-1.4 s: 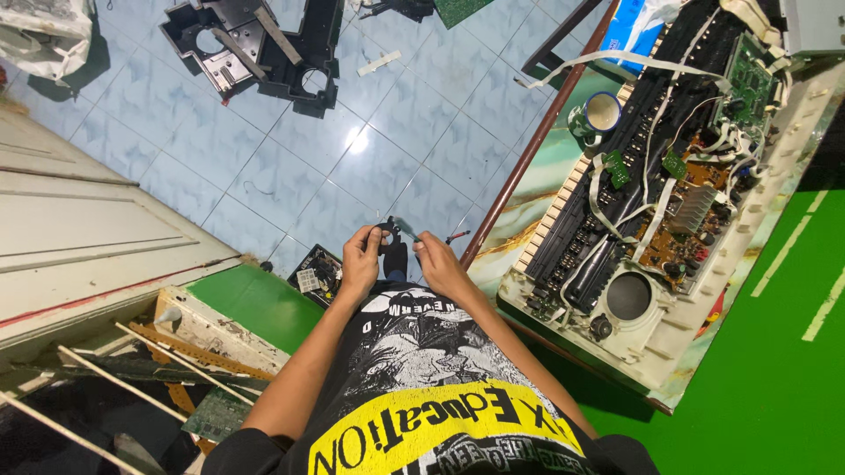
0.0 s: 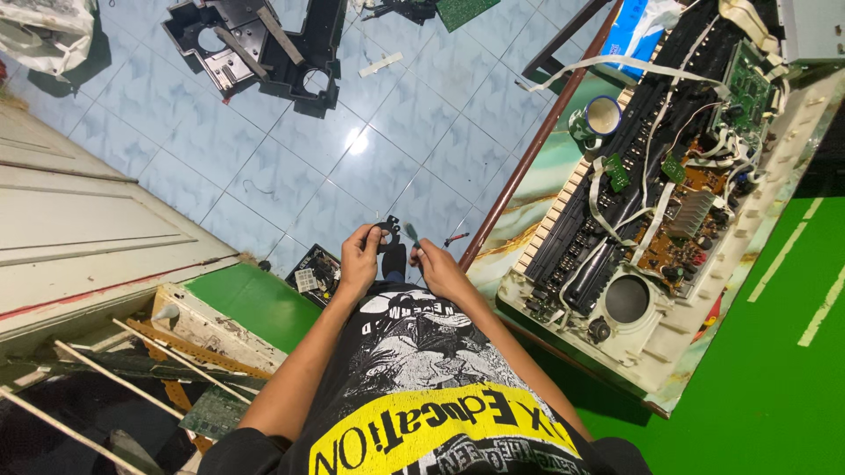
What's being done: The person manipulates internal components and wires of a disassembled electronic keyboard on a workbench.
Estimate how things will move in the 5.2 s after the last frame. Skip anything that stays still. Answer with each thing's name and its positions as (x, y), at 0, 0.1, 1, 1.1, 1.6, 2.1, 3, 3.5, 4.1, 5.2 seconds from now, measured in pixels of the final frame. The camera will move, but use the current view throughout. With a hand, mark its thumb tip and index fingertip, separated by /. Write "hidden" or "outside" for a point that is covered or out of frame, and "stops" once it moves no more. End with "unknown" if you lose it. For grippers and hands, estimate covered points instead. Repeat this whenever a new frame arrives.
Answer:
black plastic ring bracket: (384, 232) (386, 234) (392, 236) (391, 237) (391, 237) (403, 232) stops
green toothbrush: (419, 245) (415, 244) (417, 245) (426, 242) (414, 243) (425, 231) (412, 245) (434, 232) (417, 242) (430, 229)
left hand: (378, 229)/(387, 231) (381, 230)/(389, 233) (387, 233)/(395, 238) (386, 235)/(394, 239) (386, 235)/(393, 241) (397, 238)/(404, 236) (391, 237)/(393, 232) (390, 240)/(392, 235) (388, 236)/(391, 230) (394, 237)/(401, 236)
right hand: (418, 250)/(416, 253) (415, 246)/(415, 246) (417, 248)/(416, 251) (424, 245)/(421, 253) (416, 248)/(412, 247) (415, 238)/(416, 240) (415, 248)/(422, 250) (433, 235)/(439, 238) (418, 247)/(423, 245) (426, 231)/(425, 231)

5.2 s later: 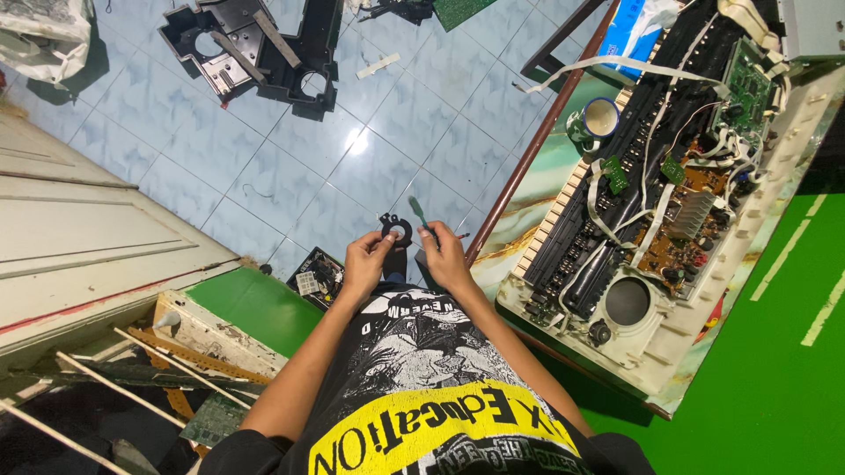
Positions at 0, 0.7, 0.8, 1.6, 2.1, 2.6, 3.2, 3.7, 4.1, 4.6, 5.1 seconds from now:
green toothbrush: (428, 228) (437, 229) (427, 239) (425, 234) (425, 235) (434, 233) (437, 232) (433, 228) (422, 231) (421, 236) (407, 242)
left hand: (392, 237)/(398, 235) (384, 230)/(390, 236) (386, 231)/(392, 233) (398, 238)/(405, 241) (396, 239)/(399, 229) (387, 233)/(388, 226) (390, 236)/(390, 230) (396, 237)/(397, 231) (401, 242)/(402, 235) (386, 231)/(385, 227) (379, 228)/(378, 223)
right hand: (424, 230)/(423, 230) (438, 231)/(435, 235) (426, 238)/(424, 239) (415, 242)/(415, 235) (417, 239)/(417, 238) (434, 235)/(437, 233) (437, 233)/(440, 233) (426, 232)/(426, 234) (418, 235)/(414, 235) (423, 240)/(418, 243) (412, 246)/(406, 243)

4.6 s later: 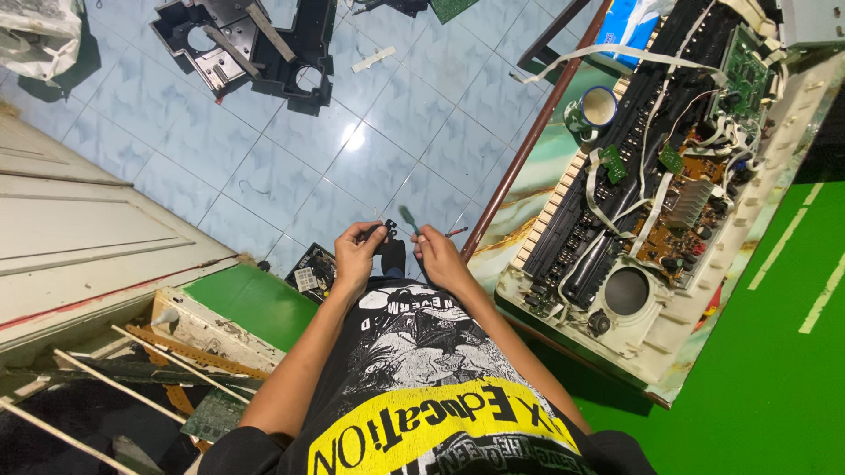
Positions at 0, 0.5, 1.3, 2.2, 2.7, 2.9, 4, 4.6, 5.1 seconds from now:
left hand: (383, 229)/(382, 225) (376, 226)/(376, 221) (375, 225)/(373, 221) (383, 227)/(383, 223) (384, 229)/(383, 225) (384, 228)/(383, 225) (369, 222)/(375, 219) stops

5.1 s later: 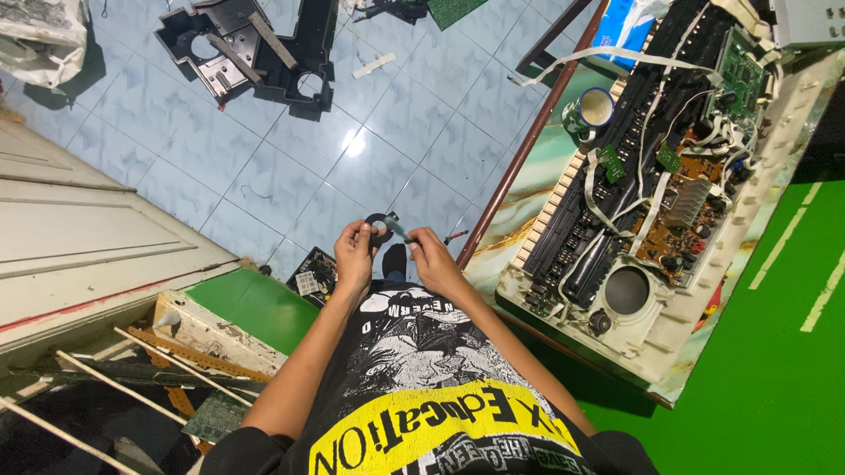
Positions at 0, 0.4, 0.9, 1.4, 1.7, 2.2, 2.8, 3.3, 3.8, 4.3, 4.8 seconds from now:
black plastic ring bracket: (379, 228) (384, 225) (386, 227) (397, 237) (400, 218) (399, 223) (393, 231) (389, 237) (389, 239) (386, 225) (391, 230)
green toothbrush: (408, 239) (405, 243) (430, 226) (432, 231) (435, 222) (424, 217) (415, 228) (426, 238) (426, 240) (436, 221) (423, 220)
left hand: (365, 225)/(369, 223) (370, 224)/(374, 220) (375, 224)/(377, 220) (393, 238)/(397, 232) (395, 234)/(381, 203) (383, 219)/(389, 216) (381, 221)/(385, 216) (387, 235)/(388, 232) (381, 228)/(380, 226) (371, 218)/(367, 216) (388, 224)/(389, 217)
right hand: (414, 246)/(411, 243) (415, 249)/(412, 245) (434, 228)/(432, 223) (413, 236)/(414, 240) (409, 220)/(414, 222) (410, 223)/(413, 220) (415, 231)/(414, 226) (417, 241)/(417, 239) (421, 243)/(423, 241) (433, 220)/(435, 222) (411, 222)/(414, 221)

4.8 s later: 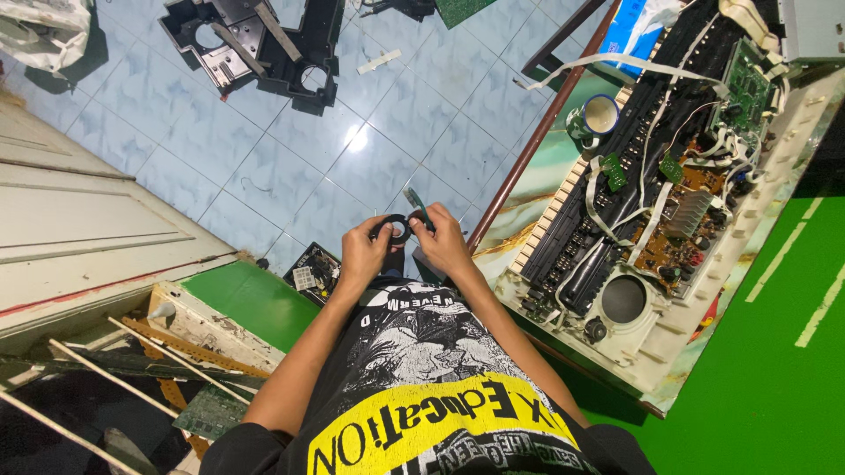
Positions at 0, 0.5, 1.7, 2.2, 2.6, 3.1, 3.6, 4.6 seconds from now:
black plastic ring bracket: (395, 230) (382, 219) (383, 224) (382, 228) (381, 223) (410, 218) (479, 221) (549, 287)
green toothbrush: (426, 220) (411, 238) (409, 235) (425, 226) (421, 239) (441, 213) (522, 228) (577, 298)
left hand: (391, 224)/(393, 218) (374, 215)/(378, 212) (377, 221)/(379, 222) (377, 224)/(378, 225) (373, 219)/(376, 219) (396, 221)/(397, 203) (454, 216)/(457, 214) (537, 274)/(532, 268)
right hand: (415, 222)/(417, 222) (416, 244)/(415, 247) (415, 242)/(416, 245) (426, 232)/(424, 235) (421, 237)/(417, 240) (430, 216)/(426, 224) (503, 228)/(503, 227) (565, 295)/(563, 296)

